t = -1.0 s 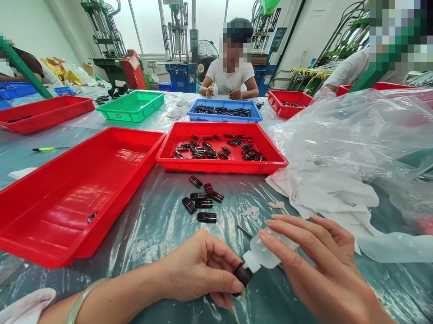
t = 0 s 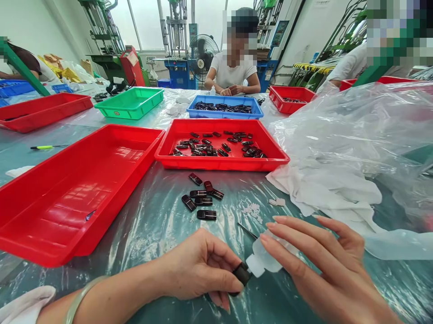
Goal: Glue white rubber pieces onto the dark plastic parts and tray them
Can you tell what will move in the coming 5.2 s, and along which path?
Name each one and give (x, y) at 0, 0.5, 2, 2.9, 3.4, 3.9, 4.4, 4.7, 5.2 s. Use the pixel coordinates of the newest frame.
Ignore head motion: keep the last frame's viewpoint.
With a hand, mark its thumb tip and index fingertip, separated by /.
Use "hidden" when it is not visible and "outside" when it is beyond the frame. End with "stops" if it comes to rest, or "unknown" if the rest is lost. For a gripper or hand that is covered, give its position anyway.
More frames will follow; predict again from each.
translucent squeeze glue bottle: (270, 252) (266, 251) (269, 255) (273, 257) (280, 239) (317, 209) stops
dark plastic shell part: (241, 276) (242, 279) (243, 281) (243, 280) (242, 275) (235, 265) (232, 260) stops
white oval rubber piece: (274, 202) (274, 202) (274, 202) (274, 202) (274, 202) (274, 202) (274, 202) (270, 209) (263, 222)
left hand: (247, 289)/(247, 283) (252, 293)/(244, 285) (248, 292)/(250, 288) (248, 294)/(251, 288) (250, 290)/(249, 284) (239, 277)/(242, 270) (236, 270)/(237, 262) (235, 273)/(238, 263) (233, 274)/(239, 265)
right hand: (296, 254)/(263, 244) (293, 254)/(260, 243) (294, 250)/(263, 245) (295, 251)/(264, 246) (288, 236)/(274, 222) (302, 213)/(305, 207) (321, 214)/(342, 193) (280, 205)/(272, 210) (275, 214)/(266, 217)

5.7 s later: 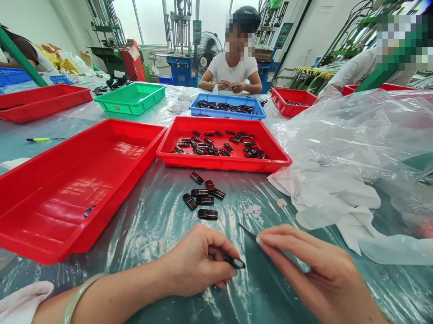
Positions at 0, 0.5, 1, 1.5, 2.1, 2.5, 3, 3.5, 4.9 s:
dark plastic shell part: (235, 263) (232, 261) (232, 259) (231, 262) (233, 259) (234, 260) (234, 261) (235, 261) (230, 253)
white oval rubber piece: (258, 239) (237, 260) (237, 257) (235, 260) (239, 258) (240, 258) (239, 259) (239, 260) (236, 250)
tiny white rubber bit: hidden hidden hidden hidden hidden hidden (242, 257) (240, 259) (236, 250)
left hand: (235, 274)/(240, 265) (238, 272)/(244, 269) (242, 270)/(245, 267) (240, 271)/(243, 270) (240, 272)/(239, 264) (241, 272)/(238, 262) (240, 271)/(240, 265) (241, 272)/(242, 266) (231, 260)/(235, 260)
right hand: (271, 241)/(260, 244) (250, 267)/(235, 267) (250, 269)/(233, 261) (248, 274)/(232, 266) (254, 215)/(247, 218) (252, 216)/(250, 223) (249, 252)/(246, 266) (249, 260)/(239, 267) (251, 263)/(237, 246)

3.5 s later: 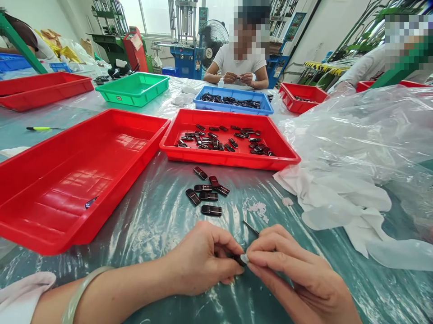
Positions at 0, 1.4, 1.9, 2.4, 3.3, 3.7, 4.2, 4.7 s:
dark plastic shell part: (239, 259) (235, 250) (93, 179) (95, 194) stops
dark plastic shell part: (211, 211) (211, 211) (211, 211) (214, 211) (245, 244) (241, 244) (240, 242) (246, 251)
white oval rubber piece: (244, 258) (241, 248) (99, 175) (94, 194) stops
tiny white rubber bit: (246, 258) (242, 249) (100, 175) hidden hidden hidden hidden hidden
left hand: (246, 271)/(246, 264) (237, 258)/(240, 258) (88, 180)/(92, 177) (204, 216)/(207, 223) (260, 235)/(245, 242) (258, 233)/(241, 242) (253, 232)/(239, 241) (262, 251)/(250, 249)
right hand: (256, 259)/(246, 267) (257, 262)/(244, 244) (258, 262)/(244, 259) (259, 263)/(245, 262) (268, 258)/(250, 251) (312, 235)/(314, 209) (316, 211)/(348, 188) (301, 221)/(302, 203)

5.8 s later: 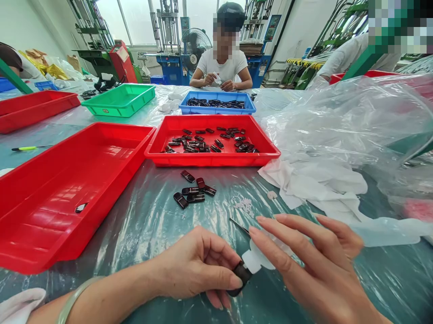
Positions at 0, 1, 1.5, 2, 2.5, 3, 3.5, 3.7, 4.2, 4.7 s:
translucent squeeze glue bottle: (265, 252) (266, 253) (264, 252) (268, 254) (264, 252) (267, 255) (265, 255) (268, 257) (263, 254) (293, 215)
dark plastic shell part: (239, 277) (238, 278) (239, 281) (237, 278) (239, 283) (237, 279) (240, 284) (238, 280) (239, 287) (238, 275)
left hand: (248, 284)/(245, 276) (247, 283)/(245, 280) (249, 285)/(240, 275) (248, 280)/(244, 277) (248, 288)/(243, 280) (244, 286)/(246, 283) (244, 291)/(244, 283) (244, 288)/(246, 284) (247, 295)/(243, 286) (242, 296)/(246, 281)
right hand: (280, 252)/(253, 236) (283, 258)/(251, 238) (271, 247)/(251, 238) (284, 250)/(254, 239) (272, 245)/(250, 237) (281, 251)/(252, 242) (276, 246)/(251, 239) (279, 246)/(253, 243) (271, 255)/(250, 240) (281, 216)/(280, 198)

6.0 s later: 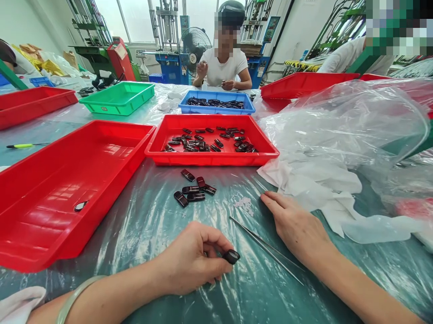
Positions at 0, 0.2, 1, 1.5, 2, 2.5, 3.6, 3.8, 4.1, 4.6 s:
dark plastic shell part: (231, 257) (232, 260) (231, 259) (230, 257) (230, 259) (229, 255) (236, 265) (235, 264) stops
white oval rubber piece: (261, 211) (256, 220) (235, 255) (232, 252) (232, 251) (230, 239) (239, 261) (237, 260) stops
tiny white rubber bit: hidden hidden hidden hidden hidden hidden (247, 251) (240, 258) (237, 259) (236, 258)
left hand: (236, 267)/(233, 263) (234, 273)/(235, 265) (234, 270)/(238, 266) (233, 269)/(236, 265) (235, 270)/(236, 268) (240, 256)/(231, 259) (239, 276)/(243, 274) (236, 275)/(246, 276) (236, 276)/(248, 279) (236, 274)/(248, 280)
right hand: (281, 206)/(260, 199) (274, 208)/(262, 209) (245, 262)/(235, 266) (248, 262)/(229, 259) (250, 264)/(232, 267) (259, 219)/(253, 213) (247, 251)/(250, 259) (246, 262)/(236, 270) (247, 262)/(230, 261) (251, 268)/(236, 268)

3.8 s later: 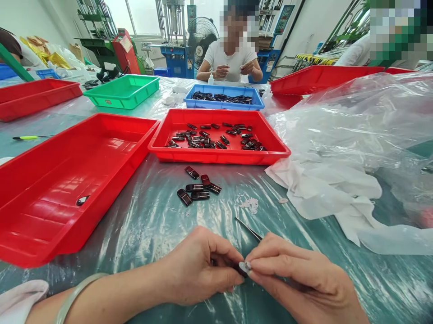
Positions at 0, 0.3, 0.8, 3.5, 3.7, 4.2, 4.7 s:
translucent squeeze glue bottle: (318, 206) (318, 206) (318, 206) (318, 206) (318, 206) (318, 206) (326, 203)
dark plastic shell part: (241, 269) (240, 269) (238, 267) (84, 198) stops
dark plastic shell part: (184, 197) (184, 197) (184, 197) (207, 219) (223, 243) (222, 243) (225, 246)
white oval rubber piece: (244, 267) (243, 267) (242, 265) (77, 201) (77, 201) hidden hidden
left hand: (242, 282)/(253, 283) (242, 283)/(255, 287) (242, 281)/(255, 287) (213, 208)/(214, 212) (231, 226)/(229, 238) (230, 227)/(223, 240) (235, 247)/(229, 242)
right hand: (254, 270)/(244, 278) (255, 269)/(238, 268) (259, 276)/(243, 276) (258, 267)/(242, 253) (258, 266)/(241, 254) (325, 216)/(426, 181) (309, 197)/(321, 183)

